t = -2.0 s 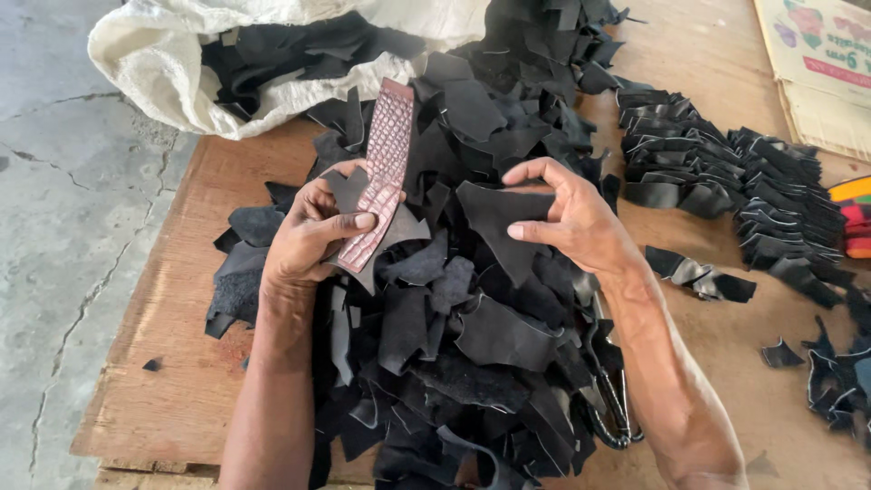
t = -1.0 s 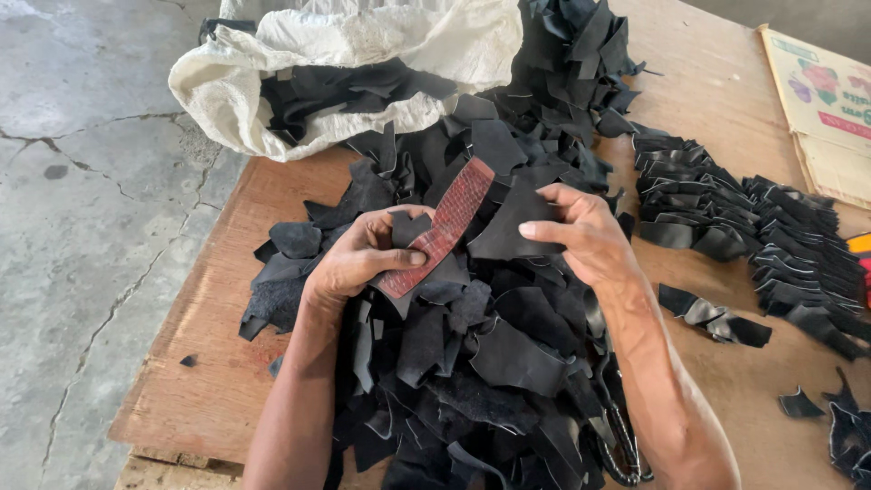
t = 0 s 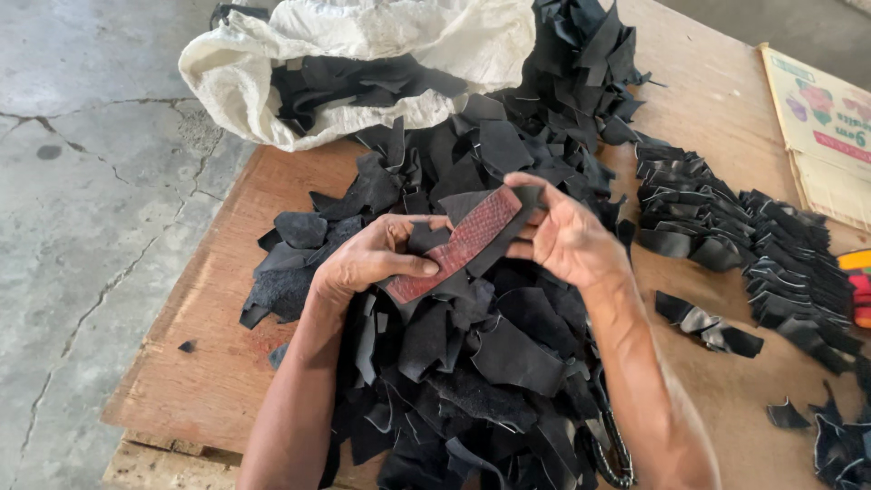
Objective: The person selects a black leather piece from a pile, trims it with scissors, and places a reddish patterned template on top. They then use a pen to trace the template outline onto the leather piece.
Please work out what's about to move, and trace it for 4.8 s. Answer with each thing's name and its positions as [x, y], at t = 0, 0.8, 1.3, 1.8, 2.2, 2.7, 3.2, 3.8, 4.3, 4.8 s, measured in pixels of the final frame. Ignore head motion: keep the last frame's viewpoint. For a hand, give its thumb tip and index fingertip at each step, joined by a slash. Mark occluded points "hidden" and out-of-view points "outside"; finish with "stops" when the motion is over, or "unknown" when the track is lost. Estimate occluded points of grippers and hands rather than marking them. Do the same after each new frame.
reddish patterned template strip: [457, 248] [455, 245] [457, 247] [455, 246] [454, 246] [449, 242] [450, 230] [479, 197] [427, 184] [489, 234]
triangular black leather piece: [483, 222] [476, 224] [471, 214] [467, 212] [466, 214] [453, 209] [450, 185] [482, 149] [428, 133] [491, 183]
jagged black leather piece: [433, 269] [432, 268] [430, 265] [429, 266] [428, 267] [424, 266] [429, 256] [452, 221] [396, 202] [456, 248]
large pile of black leather scraps: [470, 313] [470, 313] [470, 313] [470, 313] [470, 313] [470, 313] [470, 313] [470, 287] [475, 277] [473, 293]
left hand: [433, 272]/[455, 231] [432, 266]/[447, 226] [431, 267]/[445, 236] [432, 267]/[445, 226] [432, 267]/[443, 229] [426, 264]/[435, 228] [425, 266]/[431, 230] [445, 235]/[452, 185] [398, 219]/[393, 188] [451, 272]/[457, 229]
right hand: [565, 229]/[513, 182] [504, 232]/[496, 203] [496, 243]/[493, 197] [513, 217]/[496, 191] [510, 220]/[491, 195] [516, 277]/[527, 224] outside/[533, 466] [449, 462]/[475, 385] [526, 451]/[582, 380] [521, 437]/[534, 367]

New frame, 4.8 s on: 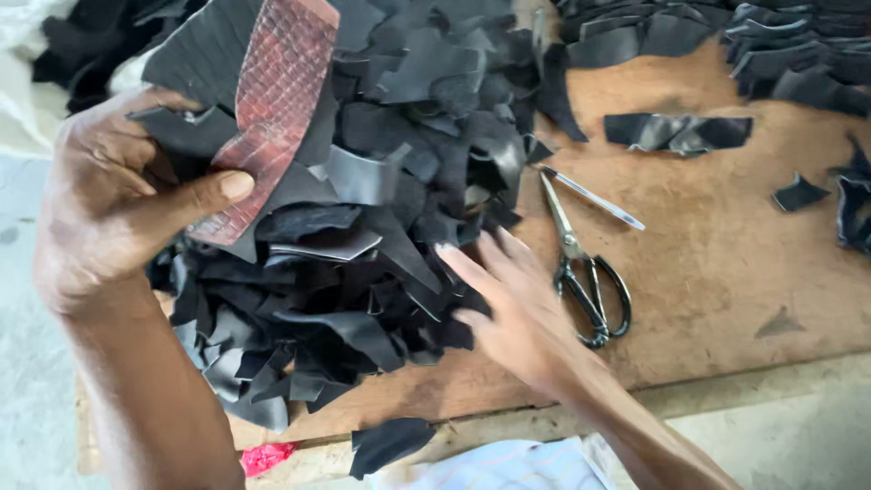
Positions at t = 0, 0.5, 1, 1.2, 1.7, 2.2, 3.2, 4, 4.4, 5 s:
reddish patterned template strip: [269, 129] [230, 265] [456, 326] [534, 333] [610, 293] [643, 291] [632, 289] [627, 291] [634, 267] [598, 238]
triangular black leather piece: [218, 61] [183, 192] [454, 276] [532, 280] [631, 262] [665, 267] [651, 263] [641, 272] [655, 283] [647, 285]
jagged black leather piece: [231, 166] [147, 312] [455, 401] [591, 376] [681, 302] [759, 288] [696, 285] [699, 282] [689, 310] [689, 310]
black-handled metal scissors: [577, 261] [577, 261] [577, 261] [577, 261] [734, 313] [868, 332] stops
large pile of black leather scraps: [361, 197] [359, 195] [323, 170] stops
left hand: [240, 197]/[222, 142] [194, 320]/[170, 291] [414, 368]/[419, 346] [510, 371]/[507, 342] [585, 310]/[603, 281] [615, 297]/[640, 266] [569, 327]/[615, 290] [587, 322]/[616, 285] [573, 309]/[603, 261] [570, 271]/[585, 237]
right hand: [465, 322]/[453, 249] [378, 400]/[386, 320] [440, 407]/[447, 347] [569, 315]/[605, 253] [715, 373]/[726, 312] [650, 313]/[673, 247] [666, 251]/[665, 238] [658, 256]/[656, 249] [700, 230]/[677, 218] [662, 278]/[665, 243]

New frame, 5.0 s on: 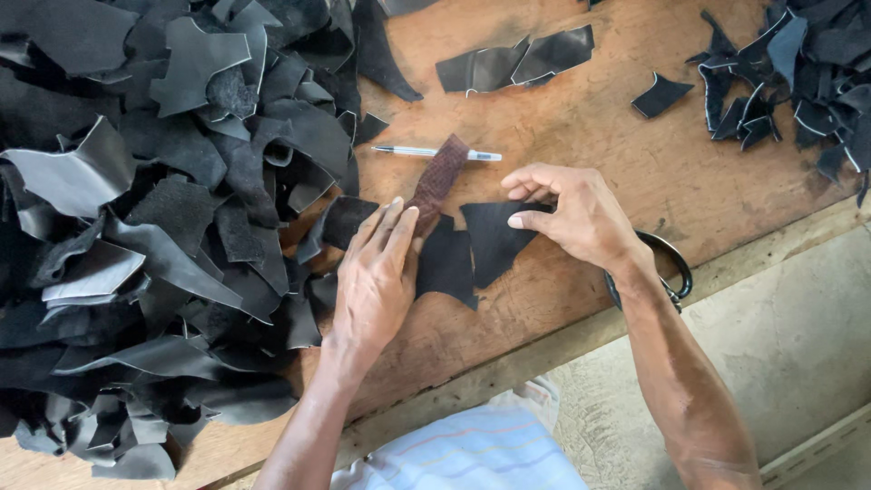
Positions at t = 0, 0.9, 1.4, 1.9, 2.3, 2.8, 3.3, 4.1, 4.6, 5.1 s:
reddish patterned template strip: [427, 201] [433, 156] stops
triangular black leather piece: [498, 234] [517, 224] [465, 175] [470, 135] [495, 188] [471, 165] [481, 173] stops
black-handled metal scissors: [646, 265] [646, 265] [618, 247] [529, 258] [619, 199] [537, 283] [524, 297] stops
left hand: [409, 243]/[409, 205] [490, 222]/[495, 195] [466, 196]/[435, 145] [468, 186]/[449, 131] [456, 200]/[448, 124] [482, 182]/[484, 180] [496, 191]/[499, 178] [499, 189]/[504, 181] stops
right hand: [514, 223]/[509, 185] [567, 211]/[574, 170] [625, 273]/[627, 251] [501, 285]/[511, 267] [526, 233]/[555, 212] [508, 319]/[510, 295] [498, 332]/[506, 319] [495, 314]/[511, 324] stops

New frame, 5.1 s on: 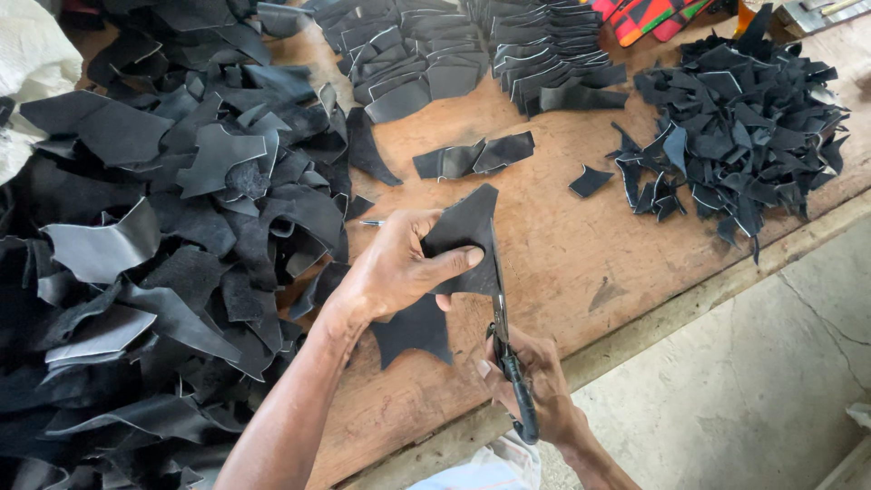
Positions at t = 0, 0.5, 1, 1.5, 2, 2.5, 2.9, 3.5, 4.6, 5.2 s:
triangular black leather piece: [467, 242] [465, 242] [470, 253] [482, 269] [478, 274] [484, 283] [470, 273] [474, 299] [464, 321] [465, 324]
black-handled metal scissors: [501, 335] [500, 335] [502, 334] [508, 330] [506, 337] [520, 331] [553, 297] [530, 279] [509, 366] [510, 369]
left hand: [481, 255]/[480, 248] [480, 248]/[478, 250] [483, 259]/[479, 266] [497, 275]/[497, 271] [492, 278]/[491, 278] [494, 291]/[495, 300] [471, 281]/[482, 278] [469, 301]/[477, 275] [477, 290]/[478, 296] [477, 289]/[479, 296]
right hand: [482, 364]/[496, 372] [480, 365]/[494, 372] [483, 357]/[494, 369] [486, 349]/[489, 352] [486, 352]/[498, 364] [491, 347]/[486, 337] [514, 336]/[522, 320] [507, 317]/[519, 285] [490, 396]/[490, 383] [486, 385]/[494, 389]

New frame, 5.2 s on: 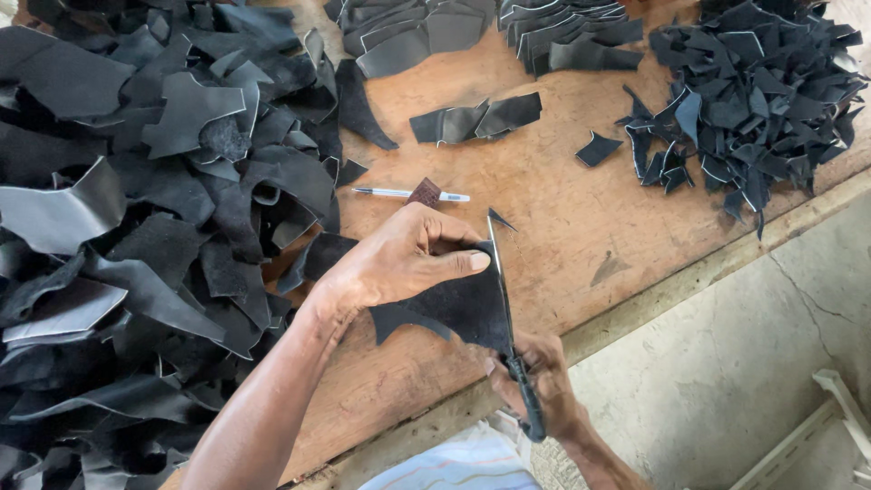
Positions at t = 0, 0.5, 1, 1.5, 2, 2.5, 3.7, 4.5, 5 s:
reddish patterned template strip: [423, 195] [423, 195] [423, 195] [423, 195] [423, 195] [423, 195] [423, 195] [423, 195] [445, 248]
triangular black leather piece: [470, 299] [469, 275] [493, 281] [472, 294] [468, 300] [461, 298] [451, 303] stops
jagged black leather piece: [404, 318] [404, 318] [404, 318] [411, 300] [410, 298] [406, 299] [393, 298] stops
black-handled metal scissors: [510, 343] [569, 230] stops
left hand: [484, 263]/[484, 270] [456, 272]/[473, 263] [422, 275]/[443, 242] [383, 350]/[411, 312] [438, 347]/[424, 316] [421, 341]/[422, 315] [448, 362]/[437, 312] [447, 366]/[446, 333] [452, 364]/[440, 313]
right hand: [488, 360]/[495, 365] [558, 270]/[581, 264] [488, 290]/[499, 262] [473, 299]/[489, 278] [470, 303]/[486, 282] [471, 294]/[469, 264] [429, 232]/[407, 208] [489, 289]/[487, 279] [493, 234]/[483, 224]

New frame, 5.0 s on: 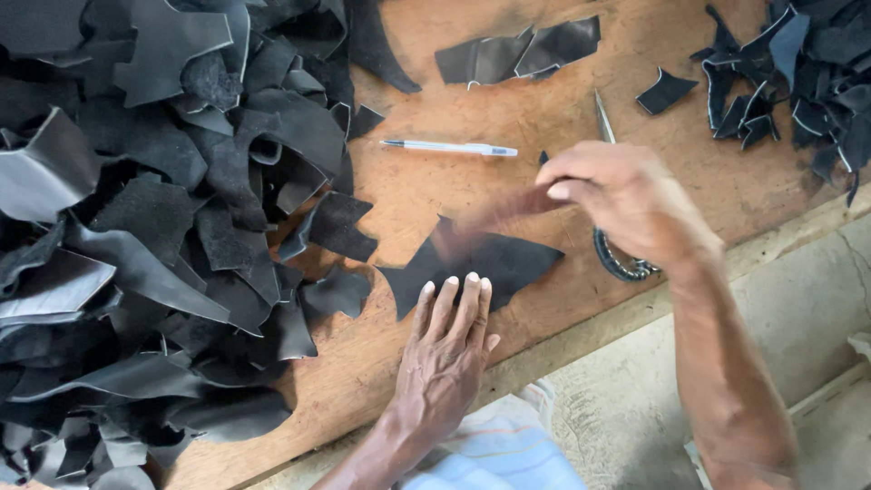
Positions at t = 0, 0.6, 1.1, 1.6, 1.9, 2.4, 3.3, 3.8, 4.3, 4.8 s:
reddish patterned template strip: [501, 215] [471, 261] [470, 262] [469, 262] [467, 262] [464, 263] [465, 263] [464, 263] [463, 263] [472, 261]
left hand: [494, 338]/[482, 283] [496, 343]/[480, 289] [375, 300]/[363, 272] [383, 290]/[372, 262] [390, 292]/[373, 264] [387, 299]/[388, 277] [377, 300]/[382, 276] [384, 291]/[381, 274] [374, 304]/[400, 270] [439, 331]/[459, 267]
right hand: [551, 195]/[540, 183] [509, 251]/[503, 236] [502, 254]/[501, 239] [503, 257]/[501, 239] [499, 255]/[500, 236] [500, 254]/[497, 233] [499, 255]/[497, 234] [499, 255]/[498, 234] [497, 252]/[499, 234] [544, 215]/[545, 188]

